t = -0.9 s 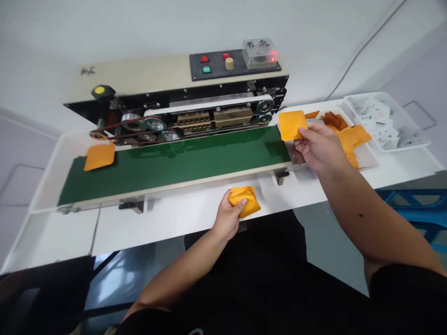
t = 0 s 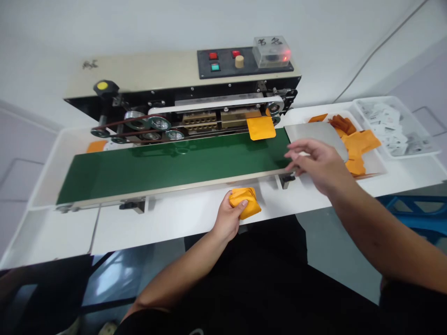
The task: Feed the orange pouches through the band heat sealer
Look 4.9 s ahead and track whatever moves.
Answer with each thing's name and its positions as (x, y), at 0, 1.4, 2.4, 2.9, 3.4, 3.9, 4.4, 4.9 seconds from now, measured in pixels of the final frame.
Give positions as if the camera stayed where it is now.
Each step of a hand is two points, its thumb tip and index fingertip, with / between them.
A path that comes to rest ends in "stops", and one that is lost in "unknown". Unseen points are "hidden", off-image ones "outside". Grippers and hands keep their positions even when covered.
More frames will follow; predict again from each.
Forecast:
orange pouch: hidden (257, 205) (312, 161) (298, 123) (278, 123) (121, 160) stops
left hand: (247, 200)/(239, 193) (251, 203)/(246, 197) (250, 202)/(244, 195) (249, 201)/(244, 195) (248, 201)/(243, 196) (247, 200)/(243, 194) (252, 201)/(246, 194) (252, 202)/(248, 196)
right hand: (286, 155)/(289, 151) (265, 199)/(266, 196) (300, 158)/(304, 152) (296, 126)/(301, 128) (286, 124)/(288, 125) (279, 177)/(281, 174) (256, 210)/(258, 204) (256, 206)/(259, 205)

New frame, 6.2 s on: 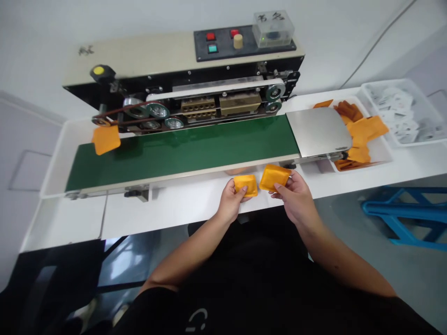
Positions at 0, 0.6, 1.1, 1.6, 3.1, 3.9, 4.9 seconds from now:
orange pouch: (275, 178) (300, 108) (281, 104) (253, 110) (253, 110) (253, 110) hidden
orange pouch: (245, 185) (247, 184) (246, 182) (245, 182) (304, 85) (166, 126) (166, 126)
left hand: (249, 185)/(243, 181) (249, 185)/(244, 181) (249, 184)/(244, 180) (248, 183)/(244, 180) (248, 189)/(247, 188) (247, 186)/(246, 187) (252, 193)/(249, 193)
right hand: (273, 183)/(279, 175) (302, 113)/(307, 115) (289, 107)/(292, 108) (275, 184)/(277, 186) (305, 112)/(310, 108) (300, 125)/(301, 122) (357, 133)/(377, 121)

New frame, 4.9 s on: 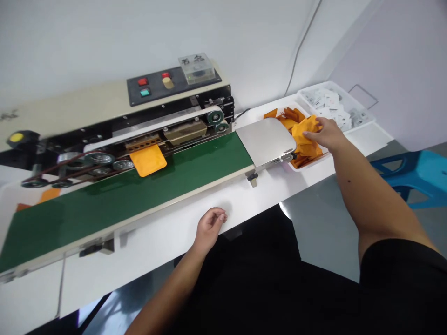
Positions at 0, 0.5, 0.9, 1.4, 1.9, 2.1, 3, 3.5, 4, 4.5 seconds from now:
stack of orange pouches: (307, 130) (305, 131) (304, 132) (312, 129) (320, 123) (335, 116) (212, 221) (217, 220) (209, 216) (201, 213)
orange pouch: hidden hidden hidden hidden hidden hidden hidden hidden (225, 218) (235, 210)
left hand: (223, 214)/(223, 214) (223, 214)/(223, 214) (223, 214)/(223, 214) (224, 214)/(223, 213) (224, 213)/(223, 213) (224, 213)/(223, 213) (210, 226)/(207, 217) (213, 225)/(215, 215) (211, 219)/(211, 212) (200, 215)/(201, 208)

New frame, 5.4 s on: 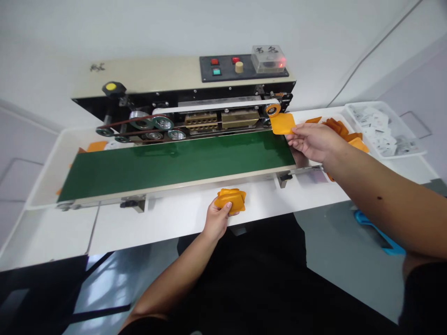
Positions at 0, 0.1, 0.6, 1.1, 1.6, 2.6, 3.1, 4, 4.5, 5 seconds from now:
orange pouch: (282, 124) (281, 123) (256, 128) (256, 128) (256, 128) (256, 128) (256, 128) hidden hidden hidden
orange pouch: hidden hidden hidden hidden hidden (296, 153) (285, 125) (245, 129) stops
orange pouch: hidden hidden hidden hidden hidden hidden hidden hidden (247, 200) (294, 174)
left hand: (230, 202)/(229, 197) (229, 202)/(229, 197) (229, 202)/(229, 197) (232, 204)/(230, 198) (240, 206)/(234, 196) (229, 201)/(227, 194) (229, 201)/(228, 195) stops
right hand: (291, 130)/(294, 130) (289, 128)/(292, 129) (294, 144)/(297, 148) (351, 284)/(325, 254) (246, 215)/(252, 205) (303, 159)/(308, 161) (293, 134)/(298, 133) (248, 217)/(249, 212) (243, 205)/(246, 205) (292, 178)/(293, 181)

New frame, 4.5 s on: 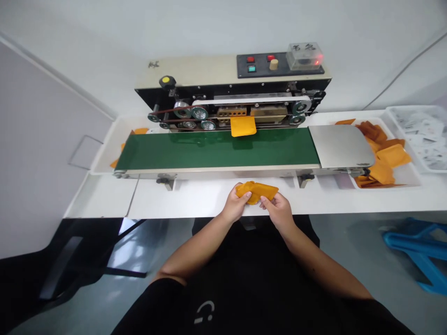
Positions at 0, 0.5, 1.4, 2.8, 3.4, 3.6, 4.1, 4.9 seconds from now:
orange pouch: (265, 192) (319, 167) (359, 124) (314, 121) (296, 121) (286, 121) stops
right hand: (260, 196)/(262, 197) (316, 172)/(316, 177) (351, 135)/(350, 139) (315, 126)/(322, 130) (306, 124)/(308, 126) (303, 143)/(306, 147) (259, 204)/(260, 198) (263, 195)/(264, 193)

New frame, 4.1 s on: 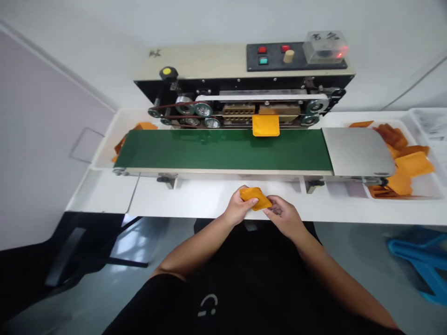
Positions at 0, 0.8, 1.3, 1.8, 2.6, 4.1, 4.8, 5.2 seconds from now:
orange pouch: hidden (267, 196) (300, 188) (369, 100) (328, 107) (153, 139) stops
right hand: (263, 209)/(263, 202) (268, 200)/(268, 197) (301, 193)/(306, 200) (348, 128)/(354, 133) (325, 130)/(328, 130) (268, 203)/(267, 205) stops

